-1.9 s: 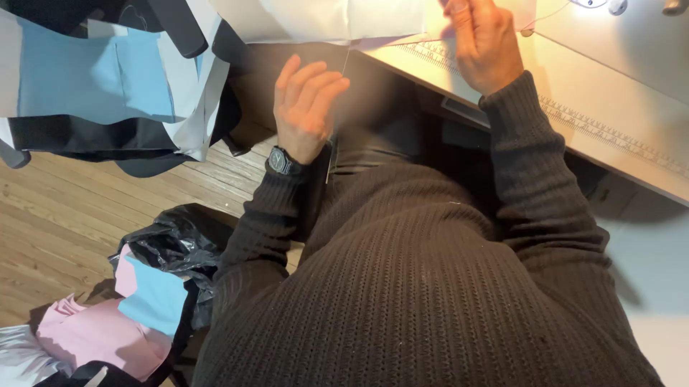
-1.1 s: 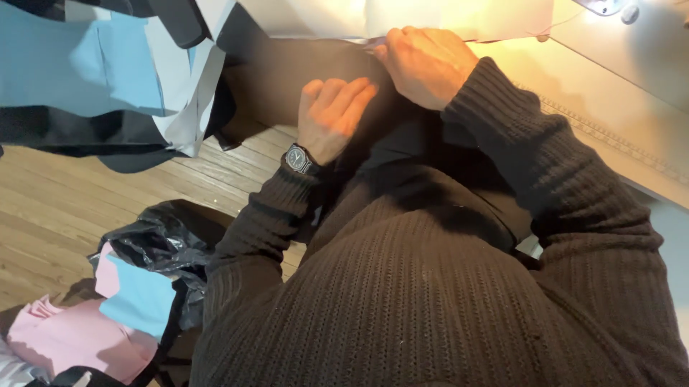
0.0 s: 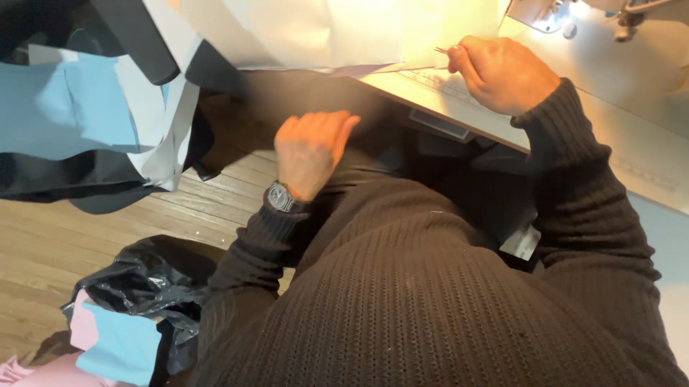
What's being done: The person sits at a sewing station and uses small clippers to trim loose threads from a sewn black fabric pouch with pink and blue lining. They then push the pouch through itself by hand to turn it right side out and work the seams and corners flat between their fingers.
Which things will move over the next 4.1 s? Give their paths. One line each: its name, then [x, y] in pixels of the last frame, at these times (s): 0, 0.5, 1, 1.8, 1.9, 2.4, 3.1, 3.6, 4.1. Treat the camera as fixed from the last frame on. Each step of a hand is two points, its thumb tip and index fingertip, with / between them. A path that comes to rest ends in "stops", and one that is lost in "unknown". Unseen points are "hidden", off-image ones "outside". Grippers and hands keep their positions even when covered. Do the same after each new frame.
small black thread clippers: [445, 52] hidden hidden [453, 52] [449, 52] [443, 54] hidden hidden outside
black, pink and blue fabric pouch: [339, 30] [342, 16] [347, 20] [352, 8] [352, 8] [352, 8] outside outside outside
left hand: [348, 120]/[341, 111] [417, 71]/[423, 60] [395, 96]/[398, 91] [398, 84]/[398, 91] [399, 86]/[400, 92] [399, 90]/[395, 100] [290, 164]/[288, 145] outside outside
right hand: [454, 52]/[456, 63] outside/[471, 19] [467, 11]/[453, 32] [442, 43]/[454, 78] [440, 41]/[451, 75] [439, 40]/[452, 70] [455, 28]/[448, 4] [417, 42]/[403, 16] outside

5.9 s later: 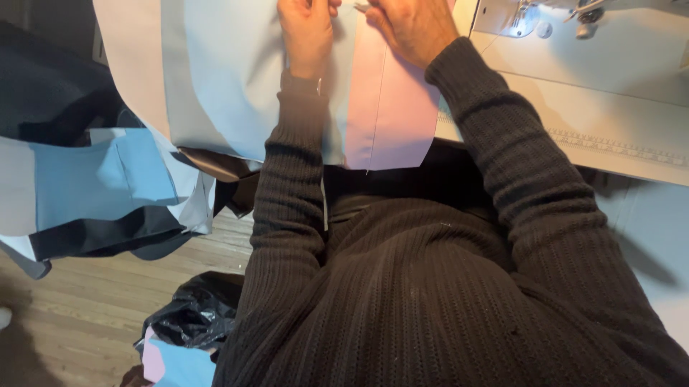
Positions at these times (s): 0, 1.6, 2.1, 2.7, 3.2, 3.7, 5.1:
small black thread clippers: [366, 8] [367, 17] hidden hidden [356, 75] [372, 89] [369, 93]
black, pink and blue fabric pouch: [269, 70] [267, 102] [335, 119] [325, 104] [298, 117] [310, 109] [310, 109]
left hand: outside/[330, 1] [125, 131]/[122, 132] [373, 233]/[347, 214] [334, 82]/[324, 34] [346, 104]/[341, 69] [323, 77]/[319, 76] [269, 68]/[276, 72]
right hand: [368, 15]/[377, 9] [356, 27]/[373, 14] unknown

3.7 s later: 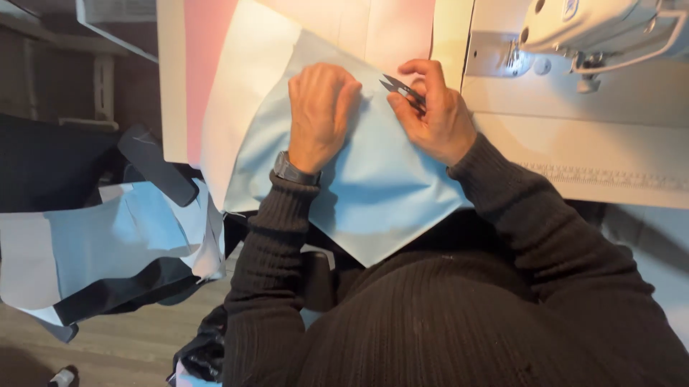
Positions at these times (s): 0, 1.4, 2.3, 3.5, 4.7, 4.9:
small black thread clippers: [406, 92] [404, 96] [420, 83] [415, 88] [413, 92] [409, 90]
black, pink and blue fabric pouch: [339, 124] [339, 124] [339, 124] [339, 124] [338, 147] [339, 150]
left hand: [355, 86]/[351, 86] [301, 85]/[307, 88] [373, 95]/[374, 81] [376, 81]/[372, 76] [222, 182]/[219, 164] [222, 179]/[232, 168]
right hand: [395, 96]/[403, 67] [391, 102]/[398, 96] [400, 83]/[412, 73] [403, 84]/[413, 80] [404, 88]/[409, 81] [403, 92]/[408, 81]

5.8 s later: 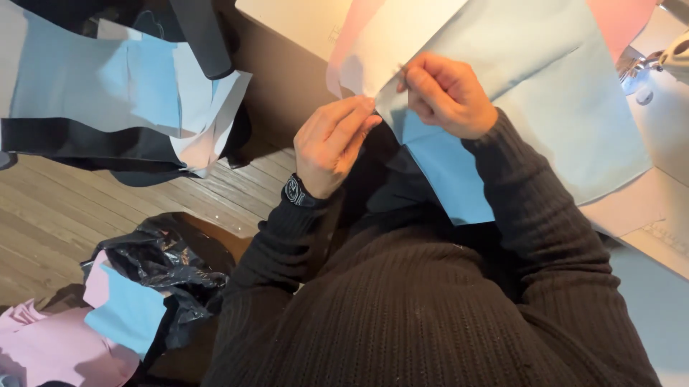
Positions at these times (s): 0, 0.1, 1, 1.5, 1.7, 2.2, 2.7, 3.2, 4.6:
small black thread clippers: [404, 75] [401, 91] [376, 116] [424, 102] [435, 72] [434, 78] [425, 90] [421, 89] [394, 91]
black, pink and blue fabric pouch: [495, 75] [490, 70] [486, 57] [488, 66] [488, 66] [508, 76] [517, 70] [514, 76] [478, 61]
left hand: [373, 120]/[367, 102] [367, 119]/[364, 106] [366, 122]/[357, 118] [256, 98]/[252, 92] [226, 91]/[167, 81] [367, 101]/[366, 92] [375, 97]/[371, 87] [386, 84]/[380, 76] [352, 95]/[346, 88]
right hand: [415, 76]/[404, 89] [409, 91]/[402, 104] [391, 109]/[402, 132] [422, 84]/[433, 110] [440, 54]/[427, 78] [412, 95]/[414, 61] [404, 99]/[410, 77] [396, 99]/[405, 85] [382, 105]/[382, 92]

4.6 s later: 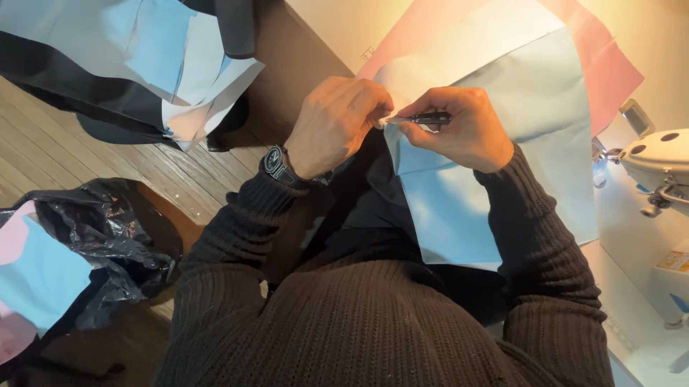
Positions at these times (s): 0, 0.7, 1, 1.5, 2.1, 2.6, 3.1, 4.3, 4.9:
small black thread clippers: [422, 118] [604, 214] [632, 307] [662, 338] [646, 362] stops
black, pink and blue fabric pouch: [495, 113] [474, 134] [487, 152] [418, 88] [318, 109] [394, 171] [387, 167] [391, 135] [393, 131]
left hand: [385, 113]/[384, 105] [347, 119]/[347, 118] [370, 107]/[367, 116] outside [451, 180]/[488, 156] [499, 135]/[502, 142] [471, 208]/[493, 180] [399, 258]/[397, 218] [407, 243]/[409, 230]
right hand: [405, 128]/[408, 118] [565, 197]/[565, 175] [610, 298]/[620, 284] [647, 329]/[678, 328] [592, 298]/[609, 253] [504, 187]/[542, 152] [514, 194]/[513, 184] [482, 164]/[506, 163] unknown

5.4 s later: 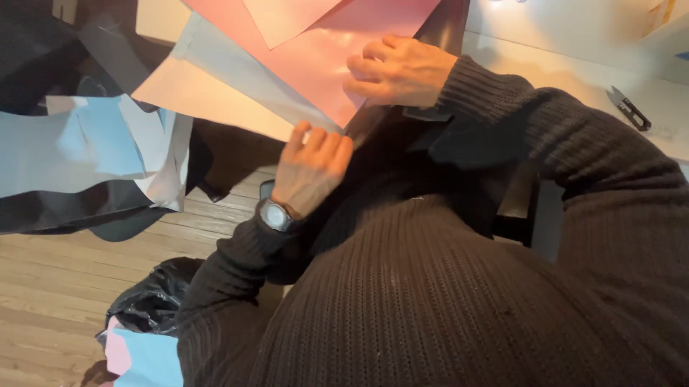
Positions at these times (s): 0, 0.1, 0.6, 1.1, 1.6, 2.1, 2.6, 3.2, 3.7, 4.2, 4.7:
black, pink and blue fabric pouch: [312, 59] [308, 54] [319, 41] [346, 37] [341, 42] [322, 41] [319, 49] [314, 87] [339, 157] [385, 181] [379, 168]
left hand: [340, 149]/[339, 146] [333, 148]/[333, 143] [362, 140]/[350, 79] [349, 157]/[334, 64] [324, 121]/[321, 103] [245, 106]/[261, 94] [248, 114]/[255, 98] [184, 120]/[188, 113] [188, 153]/[202, 152] [222, 160]/[235, 157] [235, 179]/[238, 171]
right hand: [374, 100]/[349, 79] [369, 93]/[355, 82] [374, 79]/[362, 71] [364, 117]/[361, 107] [352, 119]/[349, 95] [409, 91]/[406, 73] [394, 62]/[388, 50] [406, 90]/[400, 84] [450, 163]/[441, 157] [478, 231]/[481, 203] [492, 216]/[501, 206]

